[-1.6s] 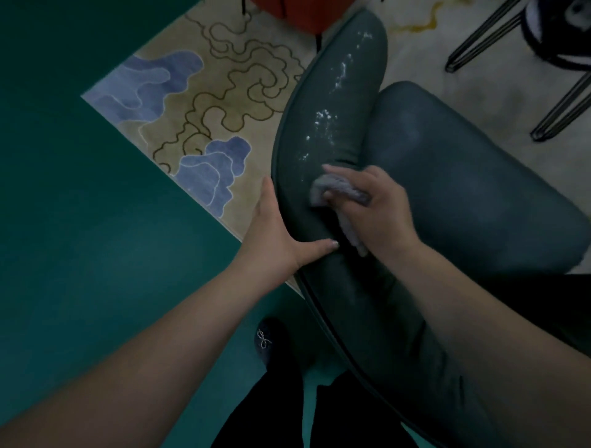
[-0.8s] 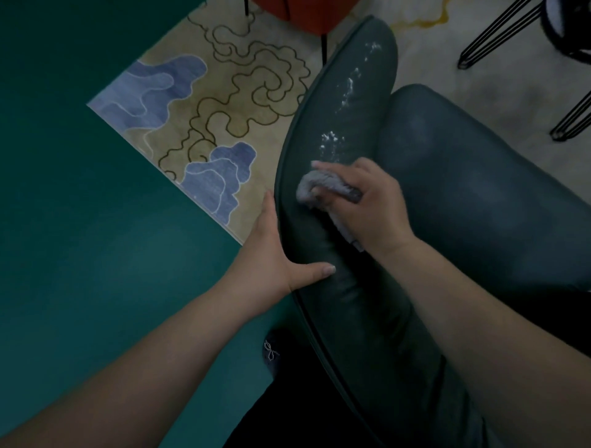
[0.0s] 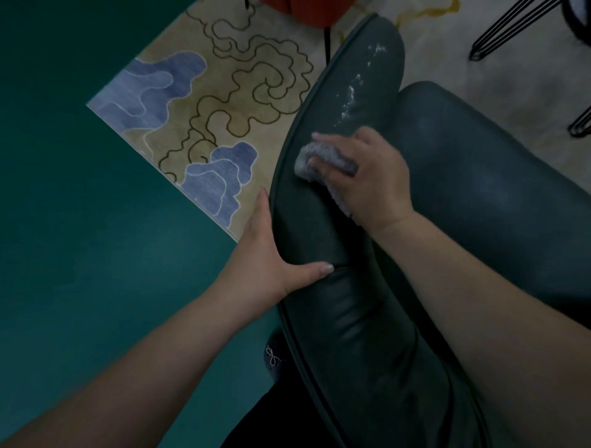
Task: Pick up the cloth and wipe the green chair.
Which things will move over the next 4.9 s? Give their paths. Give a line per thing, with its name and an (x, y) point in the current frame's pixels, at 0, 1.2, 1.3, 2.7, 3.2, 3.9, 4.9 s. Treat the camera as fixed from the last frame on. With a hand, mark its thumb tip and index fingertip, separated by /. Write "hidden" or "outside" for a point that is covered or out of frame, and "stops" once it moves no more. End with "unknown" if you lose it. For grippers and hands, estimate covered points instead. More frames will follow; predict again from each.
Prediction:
small grey cloth: (322, 160) (362, 154) (338, 170) (383, 50) (400, 27) (409, 48) (410, 77)
left hand: (333, 270)/(265, 181) (333, 251)/(273, 164) (335, 232)/(276, 146) (375, 104)/(344, 44) (377, 99)/(346, 41) (376, 99)/(346, 43) (377, 94)/(349, 48)
right hand: (314, 156)/(318, 127) (359, 155)/(364, 133) (324, 175)/(331, 140) (378, 43)/(384, 24) (396, 12)/(398, 8) (416, 29)/(410, 30) (412, 69)/(412, 61)

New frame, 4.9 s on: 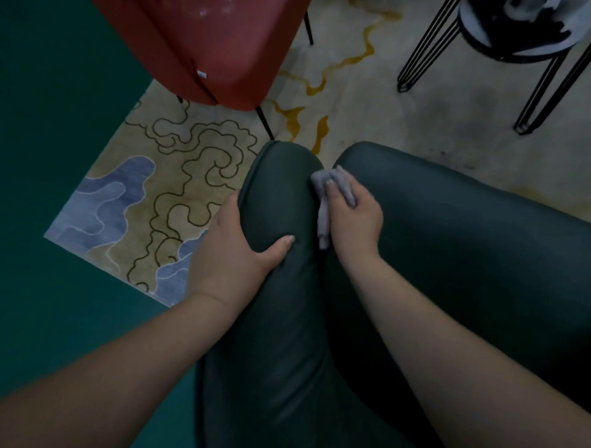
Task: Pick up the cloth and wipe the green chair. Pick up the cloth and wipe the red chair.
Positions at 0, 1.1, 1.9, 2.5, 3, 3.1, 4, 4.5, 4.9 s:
small grey cloth: (330, 188) (309, 327) (66, 267) (69, 63) outside outside outside outside outside
left hand: (294, 236)/(252, 190) (290, 232)/(241, 192) (22, 295)/(34, 224) outside (51, 26)/outside (65, 12)/outside outside outside outside
right hand: (328, 183)/(326, 172) (302, 324)/(299, 311) (76, 231)/(34, 234) (61, 31)/(61, 51) outside outside outside outside outside

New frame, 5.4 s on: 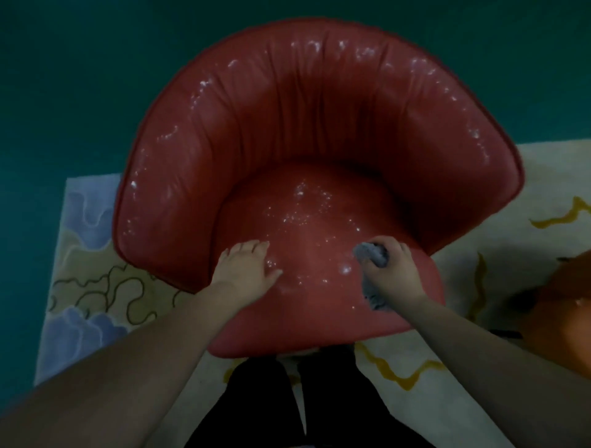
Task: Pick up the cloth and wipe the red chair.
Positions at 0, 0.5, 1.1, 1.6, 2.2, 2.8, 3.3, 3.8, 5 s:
small grey cloth: (370, 260) (333, 224) (304, 174) (295, 173) (261, 200) (280, 216) (296, 229) (317, 224) (361, 202)
left hand: (281, 266)/(265, 235) (276, 257)/(257, 237) (264, 218)/(253, 203) (254, 221)/(241, 207) (250, 229)/(242, 208) (252, 233)/(245, 213) (274, 219)/(270, 199) (295, 210)/(289, 185) (311, 217)/(308, 189)
right hand: (363, 258)/(366, 245) (328, 225)/(331, 210) (308, 175)/(303, 165) (302, 174)/(296, 163) (266, 201)/(255, 194) unknown

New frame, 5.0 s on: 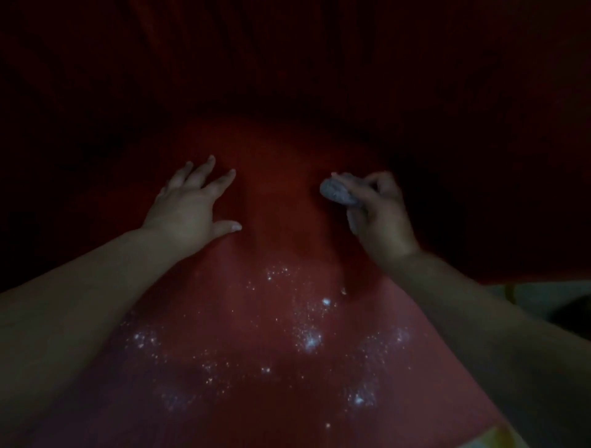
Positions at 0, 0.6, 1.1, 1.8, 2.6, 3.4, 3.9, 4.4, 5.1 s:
small grey cloth: (342, 191) (328, 235) (265, 241) (192, 289) (115, 251) (115, 369) (127, 385) (134, 388) (193, 372)
left hand: (241, 223)/(232, 165) (238, 231)/(236, 177) (179, 231)/(172, 187) (89, 271)/(100, 225) (99, 342)/(78, 262) (104, 363)/(66, 294) (116, 413)/(64, 330) (122, 445)/(69, 354) (150, 444)/(86, 370)
right hand: (347, 206)/(335, 192) (335, 247)/(325, 229) (269, 244)/(255, 234) (202, 296)/(176, 286) (129, 255)/(108, 237) (111, 390)/(110, 364) (123, 402)/(119, 378) (134, 409)/(118, 378) (191, 380)/(189, 345)

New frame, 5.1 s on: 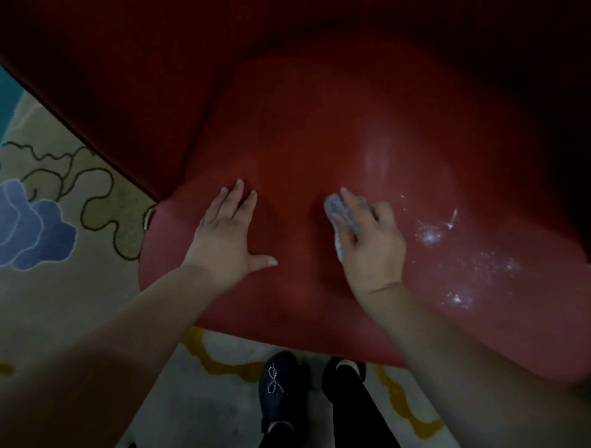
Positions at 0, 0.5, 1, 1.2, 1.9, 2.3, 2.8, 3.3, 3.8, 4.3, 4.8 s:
small grey cloth: (339, 212) (372, 216) (386, 190) (378, 192) (537, 232) (549, 241) (525, 221) (449, 238) (496, 238) (485, 262) (494, 270)
left hand: (278, 260)/(252, 185) (315, 262)/(292, 184) (340, 260)/(312, 179) (346, 259)/(321, 177) (397, 260)/(387, 182) (394, 264)/(383, 187) (396, 264)/(383, 189) (395, 263)/(385, 187) (393, 263)/(381, 188) (392, 264)/(379, 190) (390, 288)/(387, 204)
right hand: (337, 217)/(343, 190) (370, 226)/(379, 198) (380, 206)/(389, 176) (381, 212)/(381, 181) (531, 238)/(558, 213) (542, 247)/(570, 222) (527, 217)/(541, 197) (445, 248)/(441, 221) (491, 243)/(505, 224) (474, 270)/(489, 241) (487, 277)/(511, 250)

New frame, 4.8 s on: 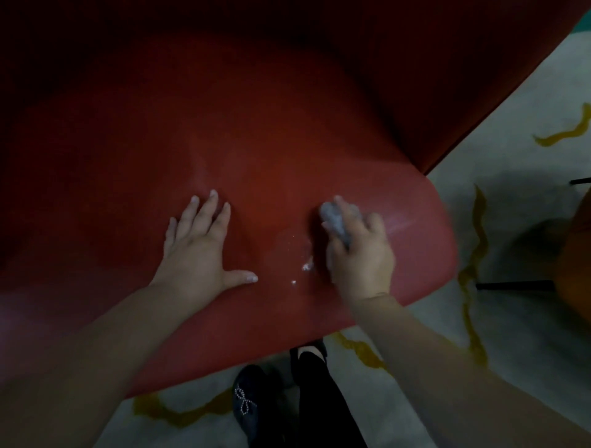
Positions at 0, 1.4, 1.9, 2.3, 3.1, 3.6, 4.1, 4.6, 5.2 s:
small grey cloth: (335, 220) (300, 229) (293, 234) (279, 239) outside hidden hidden hidden hidden
left hand: (258, 278)/(226, 200) (219, 321)/(191, 240) (208, 332)/(177, 243) (204, 324)/(178, 243) outside unknown
right hand: (331, 228)/(340, 195) (296, 243)/(300, 208) (298, 249)/(296, 215) (283, 254)/(276, 224) outside unknown

